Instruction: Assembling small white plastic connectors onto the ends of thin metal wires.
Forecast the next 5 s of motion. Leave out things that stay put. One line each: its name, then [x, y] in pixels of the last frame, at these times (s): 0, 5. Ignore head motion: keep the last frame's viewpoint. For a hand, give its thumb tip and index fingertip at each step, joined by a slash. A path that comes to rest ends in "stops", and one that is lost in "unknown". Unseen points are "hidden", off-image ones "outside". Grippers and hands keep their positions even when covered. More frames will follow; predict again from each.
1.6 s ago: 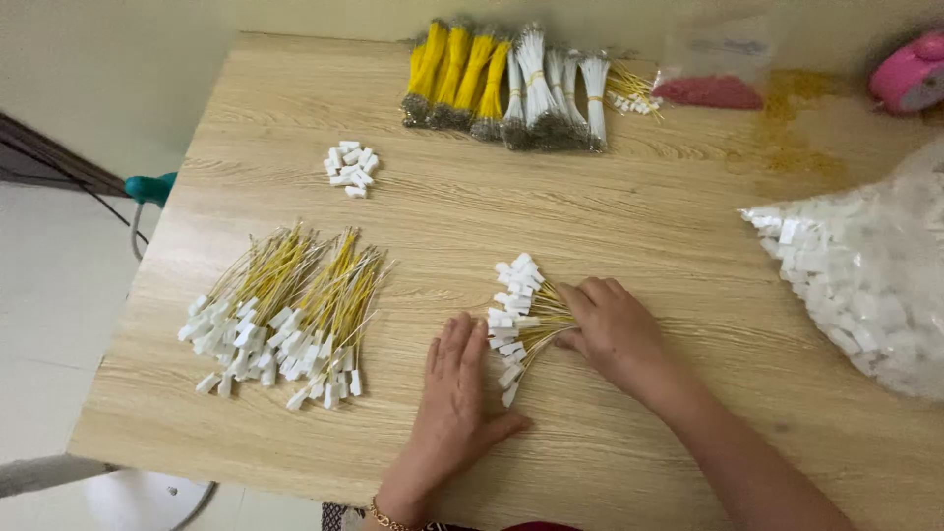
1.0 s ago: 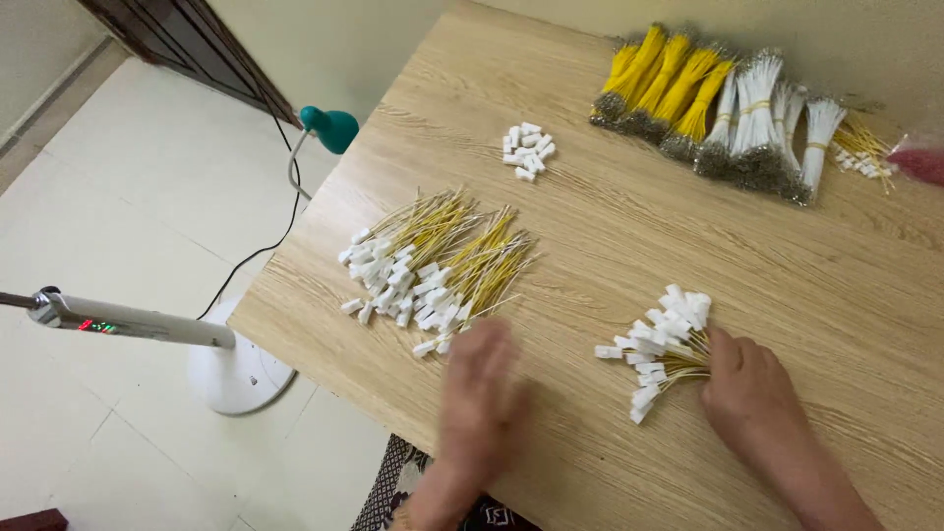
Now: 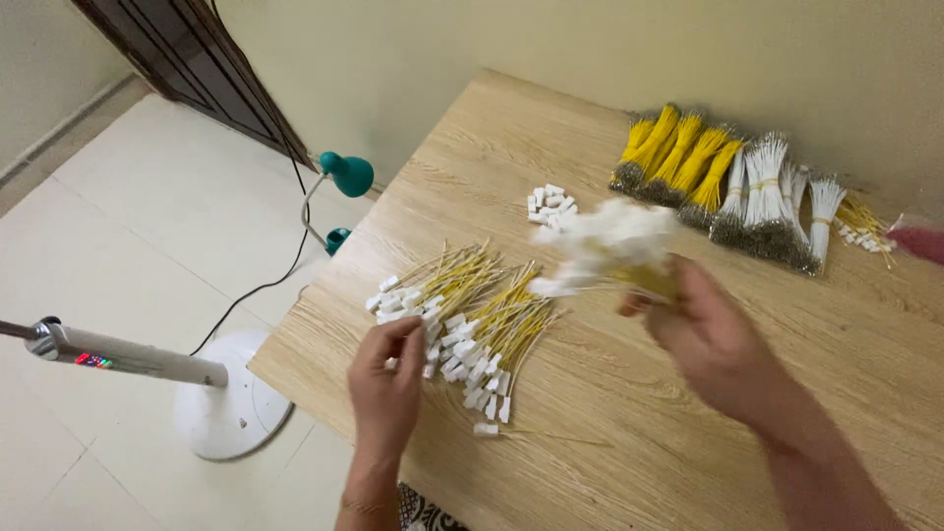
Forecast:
large pile of wires with white connectors: [465, 324] [415, 298]
right hand: [655, 315]/[639, 278] [705, 395]/[704, 372]

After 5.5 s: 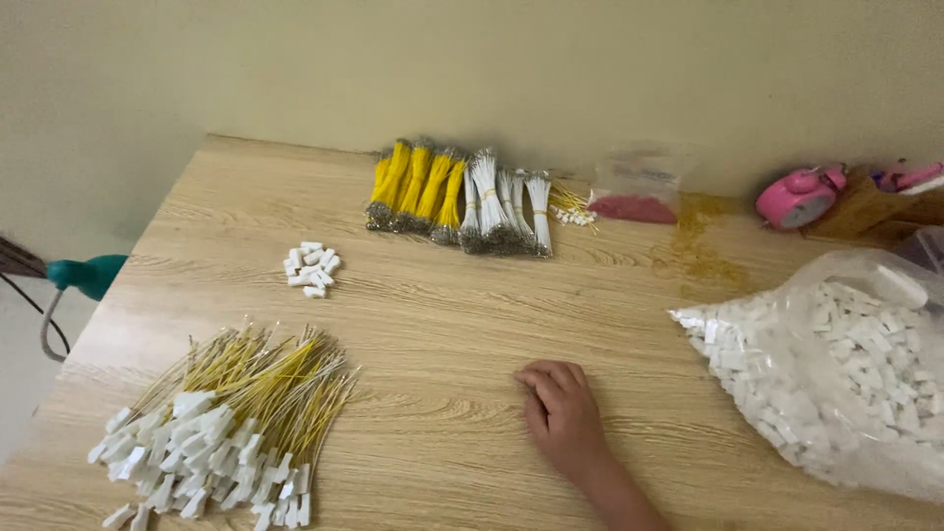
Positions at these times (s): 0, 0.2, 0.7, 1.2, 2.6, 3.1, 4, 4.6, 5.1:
right hand: [531, 394]/[523, 375] [553, 333]/[549, 319] [586, 232]/[577, 219] [552, 210]/[550, 198] [618, 286]/[617, 268] [564, 231]/[552, 211] [567, 228]/[550, 206] [572, 238]/[555, 214] [563, 235]/[547, 211]

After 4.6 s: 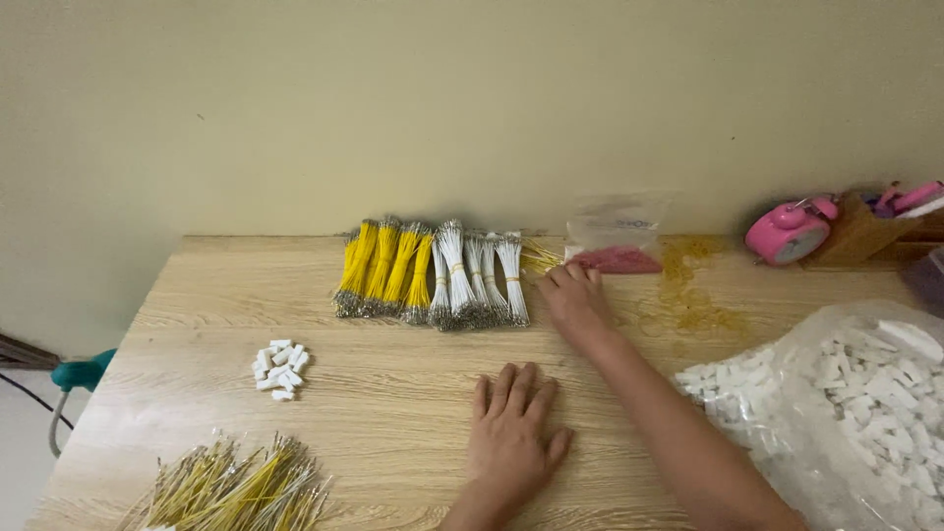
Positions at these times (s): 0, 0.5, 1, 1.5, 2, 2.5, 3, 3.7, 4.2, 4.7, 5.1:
right hand: [558, 301]/[538, 276] [549, 297]/[529, 273] [583, 297]/[566, 272] [586, 312]/[574, 301] [604, 276]/[593, 250] [576, 284]/[561, 263] [587, 286]/[569, 268] [590, 294]/[578, 288] [569, 306]/[561, 292] [576, 310]/[567, 298] [544, 329]/[552, 304]

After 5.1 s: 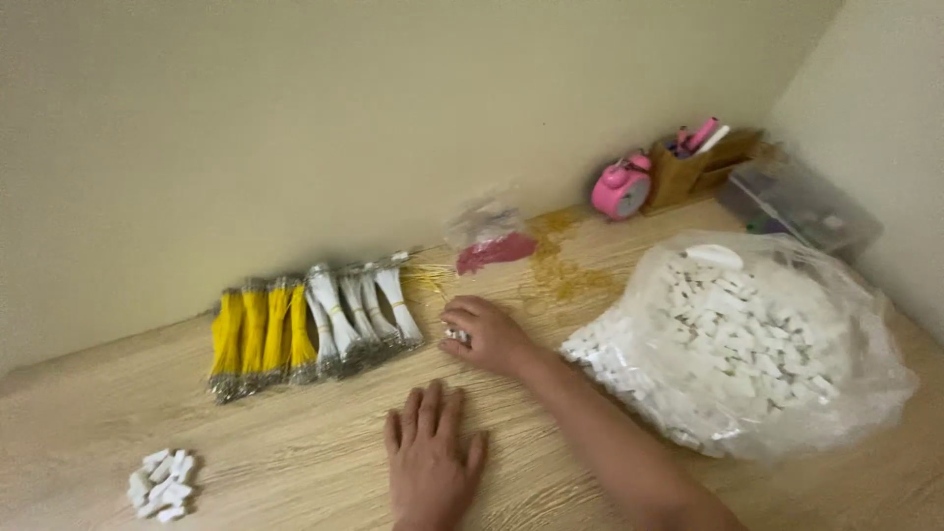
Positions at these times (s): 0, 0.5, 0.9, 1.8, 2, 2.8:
cluster of tiny white connectors: [457, 335] [448, 330] [450, 338] [454, 360] [455, 364] hidden
left hand: [481, 434]/[454, 385] [481, 432]/[457, 385] [483, 436]/[459, 387] [481, 432]/[454, 389] [483, 437]/[452, 392] [439, 448]/[412, 395]
right hand: [444, 343]/[446, 317] [434, 345]/[434, 310] [435, 341]/[436, 327] [459, 376]/[452, 359] [459, 370]/[453, 347] [432, 406]/[424, 389]

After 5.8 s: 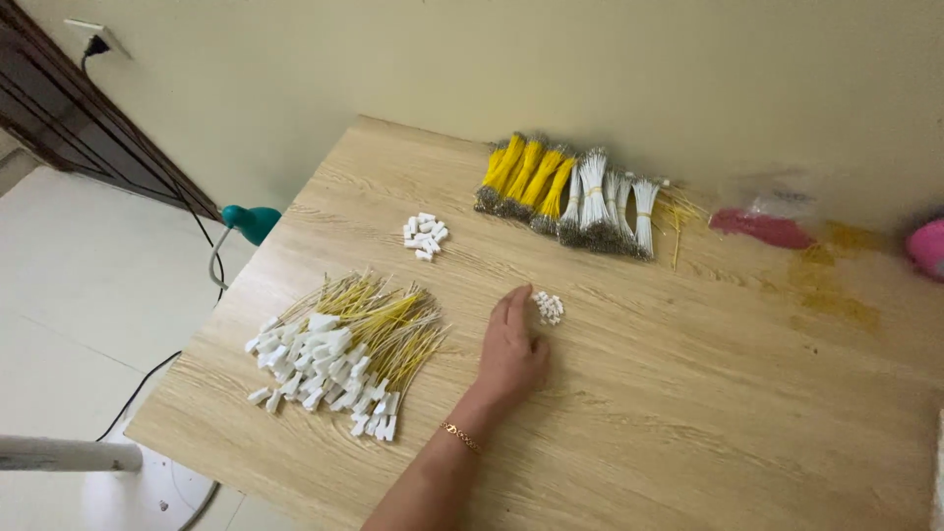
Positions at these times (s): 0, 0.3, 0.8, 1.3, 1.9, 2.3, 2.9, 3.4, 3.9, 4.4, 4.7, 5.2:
large pile of wires with white connectors: [347, 351] [347, 351] [347, 351] [347, 351] [347, 351] [347, 351] [347, 351] [347, 351] [336, 345] [333, 357] [317, 356] [289, 301]
left hand: [535, 338]/[525, 285] [527, 354]/[517, 299] [533, 414]/[513, 349] [305, 339]/[284, 314] [306, 306]/[288, 294] [315, 302]/[291, 294] [309, 323]/[284, 299] [300, 383]/[258, 347] [293, 374]/[238, 346] [285, 338]/[269, 313] [279, 323]/[284, 308] [267, 253]/[266, 244]
right hand: [812, 485]/[860, 441] [611, 395]/[650, 351] [520, 307]/[524, 286] [563, 358]/[564, 344] [573, 331]/[575, 317] [552, 314]/[558, 300] [511, 273]/[512, 260] [498, 262]/[503, 254] [484, 303]/[483, 264] [394, 408]/[332, 314] [368, 407]/[303, 319] [308, 349]/[278, 264]

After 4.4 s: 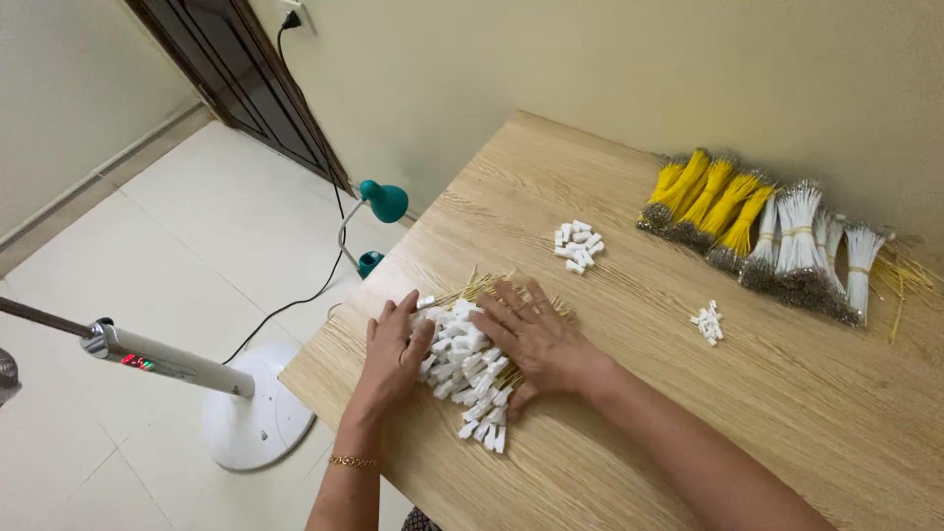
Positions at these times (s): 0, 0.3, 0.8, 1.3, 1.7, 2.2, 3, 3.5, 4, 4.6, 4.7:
large pile of wires with white connectors: [475, 354] [459, 349] [438, 288] [453, 230] [493, 179] [539, 148] [565, 158] stops
cluster of white plastic connectors: [578, 245] [578, 245] [578, 245] [578, 245] [578, 245] [566, 227] hidden hidden hidden [572, 333] [571, 335]
left hand: [429, 322]/[414, 294] [425, 306]/[426, 292] [423, 236]/[418, 226] [441, 178]/[441, 179] [448, 188]/[437, 171] [569, 258]/[554, 209] [587, 278]/[591, 264] [579, 317]/[581, 302] [575, 329]/[579, 307] stops
right hand: [518, 420]/[476, 309] [492, 410]/[447, 308] [441, 336]/[430, 249] [455, 248]/[456, 190] [530, 189]/[521, 151] [566, 168]/[569, 126] [707, 347]/[733, 308] [646, 330]/[645, 314] [786, 359]/[784, 342] [870, 290]/[875, 287] [831, 264]/[840, 278]

